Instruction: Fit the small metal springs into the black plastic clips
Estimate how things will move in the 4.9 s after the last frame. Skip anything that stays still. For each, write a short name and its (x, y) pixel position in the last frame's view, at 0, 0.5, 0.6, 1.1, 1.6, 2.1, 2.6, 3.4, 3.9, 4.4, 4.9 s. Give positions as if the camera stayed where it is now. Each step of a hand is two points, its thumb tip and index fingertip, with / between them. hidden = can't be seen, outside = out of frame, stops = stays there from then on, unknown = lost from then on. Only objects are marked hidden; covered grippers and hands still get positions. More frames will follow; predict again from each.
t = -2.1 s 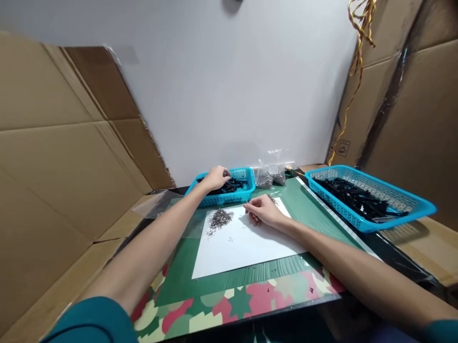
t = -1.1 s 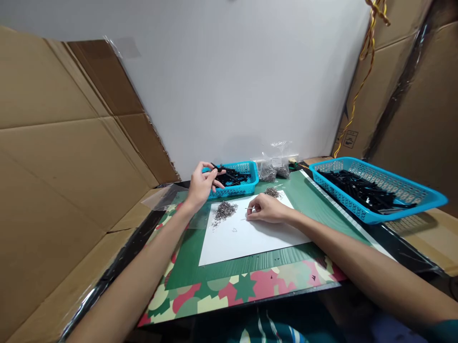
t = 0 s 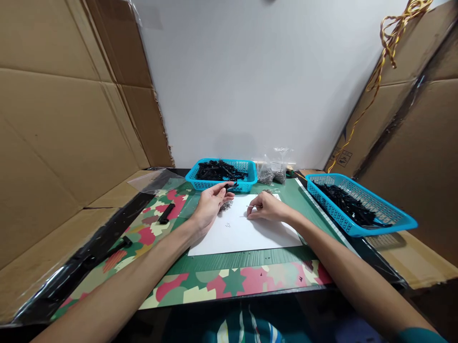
black plastic clip: (230, 186) (233, 187) (237, 189) (242, 191) (240, 192) (240, 189) (238, 194) (241, 186) (244, 187) (245, 187) (240, 199)
small metal spring: hidden (248, 207) (249, 195) (244, 198) (242, 197) (244, 195) (246, 192) hidden hidden hidden hidden
left hand: (230, 187)/(232, 184) (237, 191)/(236, 195) (240, 193)/(239, 200) (246, 198)/(244, 203) (244, 198)/(242, 204) (245, 197)/(243, 202) (242, 192)/(243, 189) (240, 196)/(247, 189) (242, 197)/(243, 194) (239, 195)/(244, 198) (239, 190)/(243, 206)
right hand: (248, 218)/(249, 218) (248, 208)/(250, 211) (249, 196)/(251, 199) (243, 198)/(244, 201) (240, 198)/(242, 196) (242, 194)/(245, 200) (247, 193)/(249, 198) (247, 198)/(243, 200) (246, 202)/(243, 203) stops

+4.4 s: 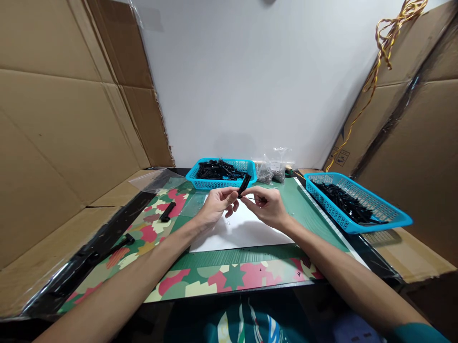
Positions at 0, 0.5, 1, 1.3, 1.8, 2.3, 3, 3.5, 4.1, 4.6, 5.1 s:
black plastic clip: (244, 185) (240, 196) (239, 197) (241, 196) (242, 197) (244, 196) (243, 196) (243, 193) (245, 201) (251, 210) (248, 211)
left hand: (239, 193)/(243, 196) (238, 187)/(242, 203) (239, 188)/(238, 204) (240, 188)/(238, 204) (241, 188)/(237, 205) (243, 193)/(237, 208) (239, 187)/(238, 205) (243, 194)/(239, 189) (240, 202)/(238, 201) (244, 214)/(248, 212) (245, 216)/(247, 214)
right hand: (243, 198)/(242, 198) (243, 197)/(242, 199) (244, 199)/(242, 201) (242, 198)/(243, 201) (241, 197)/(244, 200) (241, 198)/(245, 196) (243, 197)/(243, 197) (246, 193)/(247, 194) (250, 189)/(252, 197) (245, 191)/(249, 201) (239, 197)/(249, 207)

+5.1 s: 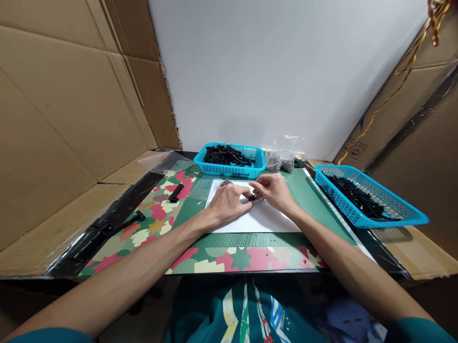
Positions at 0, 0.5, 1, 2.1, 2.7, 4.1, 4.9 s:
black plastic clip: (254, 197) (253, 198) (254, 196) (227, 170) (238, 174) (244, 188) (237, 172)
left hand: (251, 201)/(253, 200) (251, 202)/(252, 201) (251, 201)/(254, 202) (231, 167)/(225, 167) (239, 175)/(234, 173) (243, 179)/(243, 183) (232, 169)/(233, 169)
right hand: (247, 182)/(255, 193) (246, 185)/(258, 195) (248, 185)/(256, 193) (234, 208)/(236, 207) (248, 193)/(249, 194) (252, 187)/(253, 187) (267, 178)/(268, 182)

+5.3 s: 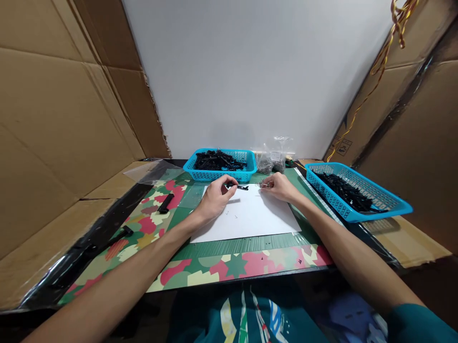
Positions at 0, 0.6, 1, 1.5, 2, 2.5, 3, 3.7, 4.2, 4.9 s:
black plastic clip: (238, 187) (241, 188) (240, 190) (241, 191) (244, 192) (245, 192) (250, 196) (248, 193) stops
small metal pin: hidden hidden hidden (261, 187) (257, 182) (247, 188) (246, 188) (246, 188) (245, 188) hidden
left hand: (237, 186)/(236, 186) (239, 187)/(239, 187) (238, 188)/(238, 189) (239, 189)/(239, 190) (240, 191)/(244, 194) (247, 190)/(249, 195) (249, 190)/(250, 194) (246, 186)/(245, 190) stops
right hand: (263, 190)/(262, 190) (265, 189)/(265, 191) (263, 195)/(260, 196) (261, 190)/(264, 191) (255, 185)/(259, 185) (246, 189)/(249, 190) (245, 188)/(248, 191) (243, 188)/(249, 192) (243, 188)/(247, 190) (250, 189)/(249, 192)

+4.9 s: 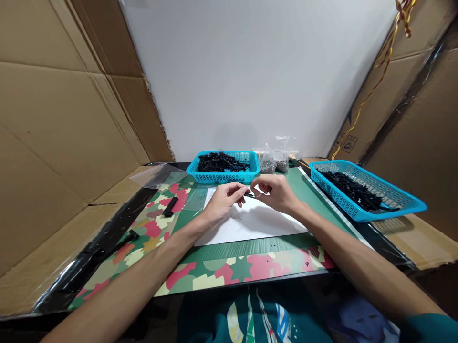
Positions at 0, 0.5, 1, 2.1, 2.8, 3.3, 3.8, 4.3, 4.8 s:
black plastic clip: (250, 195) (251, 198) (247, 200) (245, 201) (243, 201) (245, 202) (246, 202) (244, 197) (244, 197)
left hand: (250, 187)/(250, 193) (253, 190)/(250, 195) (248, 194)/(251, 197) (251, 207)/(245, 209) (247, 203)/(244, 211) (249, 204)/(248, 206) (249, 204)/(247, 208) (249, 199)/(248, 203) (249, 200)/(247, 207)
right hand: (254, 190)/(253, 193) (254, 189)/(251, 192) (250, 195)/(250, 198) (254, 196)/(252, 197) (251, 196)/(251, 201) (251, 185)/(251, 190) (247, 183)/(255, 191) (245, 179)/(254, 187) (246, 176)/(255, 183)

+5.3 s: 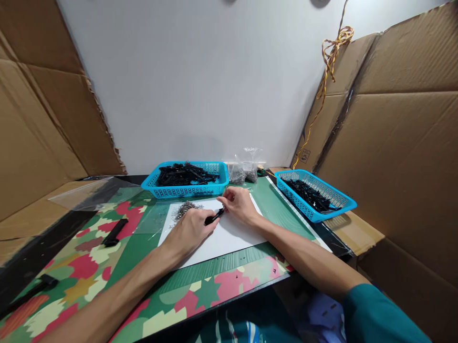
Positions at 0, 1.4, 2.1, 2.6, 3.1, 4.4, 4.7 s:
black plastic clip: (214, 216) (212, 211) (277, 204) (333, 208) hidden hidden hidden
black plastic clip: hidden hidden hidden hidden hidden (201, 155) (189, 151)
left hand: (218, 218)/(217, 225) (216, 212)/(216, 212) (272, 205)/(274, 205) (334, 214)/(326, 214) (248, 170)/(249, 172) (209, 160)/(206, 157) (191, 146)/(186, 137)
right hand: (215, 196)/(225, 205) (223, 186)/(229, 193) unknown

